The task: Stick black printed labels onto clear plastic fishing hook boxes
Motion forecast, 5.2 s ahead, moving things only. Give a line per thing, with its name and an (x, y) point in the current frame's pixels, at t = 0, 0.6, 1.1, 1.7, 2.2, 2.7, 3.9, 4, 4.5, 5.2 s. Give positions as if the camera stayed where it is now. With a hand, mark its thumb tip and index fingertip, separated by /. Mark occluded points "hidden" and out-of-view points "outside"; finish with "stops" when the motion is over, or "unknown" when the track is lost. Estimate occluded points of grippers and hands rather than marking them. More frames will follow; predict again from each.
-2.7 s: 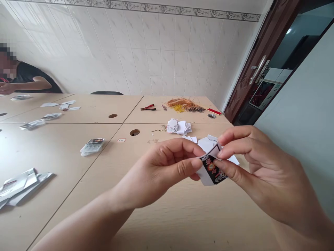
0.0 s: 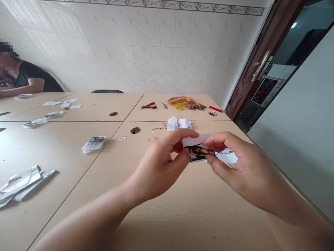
black printed label: (199, 152) (200, 159) (204, 158) (204, 163) (198, 157) (205, 160) (206, 165) (208, 164) (209, 155) (251, 127)
white label backing paper: (197, 142) (201, 146) (199, 148) (194, 156) (191, 149) (198, 151) (195, 159) (197, 158) (199, 158) (193, 146)
left hand: (185, 150)/(198, 140) (197, 144)/(198, 133) (197, 139)/(199, 135) (197, 140)/(197, 136) (192, 135)/(190, 138) (196, 144)/(201, 136) (195, 142)/(194, 127) (197, 143)/(199, 130) (211, 161)/(213, 146) (194, 146)/(194, 142)
right hand: (206, 152)/(203, 149) (203, 154)/(209, 160) (203, 151)/(210, 155) (200, 155)/(205, 155) (202, 156)/(209, 160) (204, 151)/(208, 145) (205, 149)/(211, 153) (208, 151)/(213, 154) (214, 149)/(218, 148) (247, 119)/(264, 105)

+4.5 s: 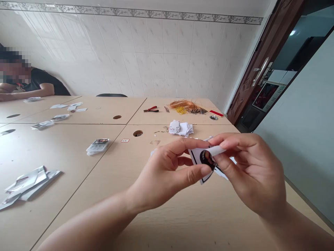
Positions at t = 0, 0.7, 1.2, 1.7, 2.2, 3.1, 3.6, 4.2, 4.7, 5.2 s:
black printed label: (209, 158) (249, 131) (251, 130) (262, 122) (284, 117) (286, 113) (270, 115) (252, 117) stops
white label backing paper: (199, 160) (195, 149) (193, 142) (193, 142) (195, 143) (194, 129) (187, 121) hidden hidden hidden
left hand: (211, 163)/(213, 149) (195, 149)/(195, 145) (194, 140)/(192, 137) (193, 138)/(190, 135) (195, 145)/(192, 141) (193, 142)/(189, 137) (189, 122)/(186, 119) (187, 132)/(186, 128) (188, 135)/(187, 129) (190, 134)/(191, 127)
right hand: (214, 152)/(218, 151) (245, 124)/(260, 112) (249, 123)/(264, 108) (260, 120)/(283, 100) (279, 117)/(313, 92) (287, 110)/(319, 89) (272, 110)/(292, 91) (253, 112)/(268, 95) (253, 112)/(268, 95) (256, 110)/(271, 95)

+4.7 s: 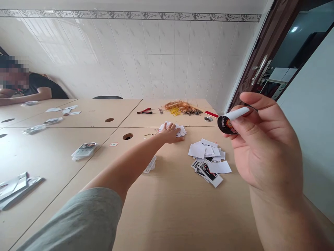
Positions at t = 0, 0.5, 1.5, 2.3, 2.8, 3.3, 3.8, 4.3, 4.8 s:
black printed label: (228, 122) (230, 122) (318, 86) (332, 82) (226, 149) (182, 177) hidden hidden (173, 223)
clear plastic fishing hook box: (150, 164) (150, 164) (150, 164) (150, 164) (150, 164) (147, 163) (167, 174) (159, 173) (171, 186)
black label on white backing sheet: hidden hidden hidden (186, 144) (196, 153) (196, 153) hidden hidden hidden
left hand: (180, 138)/(180, 132) (182, 137)/(184, 129) (199, 157)/(199, 151) (190, 139)/(189, 137) (163, 150)/(160, 130) (150, 175)/(153, 154) (177, 204)/(176, 149) (174, 217)/(168, 148) (172, 232)/(182, 158)
right hand: (231, 118)/(243, 98) (232, 115)/(245, 98) (312, 90)/outside (330, 86)/outside unknown

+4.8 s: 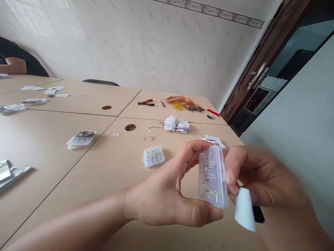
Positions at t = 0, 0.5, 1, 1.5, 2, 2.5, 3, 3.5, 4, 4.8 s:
black printed label: (247, 210) (243, 187) (215, 181) (217, 180) (217, 185) (219, 186) (219, 186) (219, 186) (218, 184) (215, 182)
clear plastic fishing hook box: (212, 176) (201, 166) (197, 170) (198, 173) (193, 172) (193, 174) (193, 172) (193, 172) (192, 171) (191, 174)
left hand: (218, 219)/(217, 150) (216, 174)/(202, 146) (207, 158)/(203, 142) (202, 162)/(209, 145) (212, 163)/(213, 153) (211, 163)/(215, 157) (213, 164)/(213, 156) (213, 162)/(215, 157) (212, 163)/(215, 156) (209, 158)/(214, 155)
right hand: (245, 201)/(234, 190) (231, 164)/(233, 169) (216, 165)/(217, 172) (215, 169)/(210, 164) (214, 171)/(213, 169) (214, 171)/(219, 166) (214, 171)/(217, 161) (214, 169)/(217, 162) (217, 173)/(218, 160) (216, 173)/(215, 163)

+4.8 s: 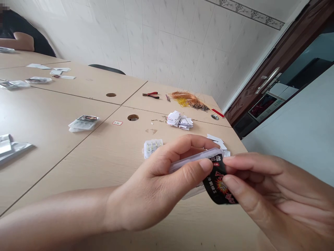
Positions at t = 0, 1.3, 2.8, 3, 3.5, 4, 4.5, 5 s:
black printed label: (219, 183) (218, 179) (226, 191) (227, 193) (230, 196) (228, 193) (228, 194) (226, 193)
clear plastic fishing hook box: (196, 171) (199, 179) (199, 173) (200, 173) (199, 170) stops
left hand: (216, 157)/(222, 154) (212, 158)/(217, 155) (238, 199)/(222, 162) (236, 195)/(222, 164) (231, 183)/(222, 164) (226, 174)/(222, 163) (227, 176)/(223, 162) (227, 169)/(223, 159)
right hand: (220, 173)/(222, 163) (221, 177)/(219, 166) (219, 166)/(222, 177) (220, 166)/(223, 177) (219, 167)/(224, 174) stops

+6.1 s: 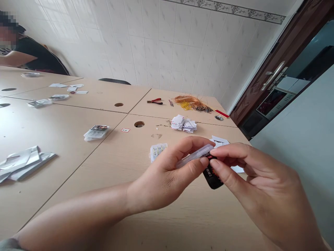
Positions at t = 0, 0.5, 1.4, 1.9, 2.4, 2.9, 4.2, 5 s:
black printed label: (212, 173) (212, 164) (201, 162) (200, 158) (198, 155) (195, 143) (127, 145) (99, 128)
clear plastic fishing hook box: (195, 158) (199, 165) (196, 169) (193, 166) (192, 161) (192, 151) (124, 151) (98, 131)
left hand: (214, 154)/(219, 153) (212, 150)/(217, 145) (202, 142)/(206, 147) (201, 139)/(201, 143) (201, 137)/(196, 137) (195, 137)/(191, 134) (128, 135)/(128, 135) (113, 128)/(112, 119)
right hand: (211, 158)/(209, 158) (215, 158)/(213, 155) (222, 170)/(209, 171) (218, 169)/(211, 172) (216, 166)/(209, 167) (206, 146)/(212, 139) (203, 181)/(202, 164) (202, 182)/(198, 164)

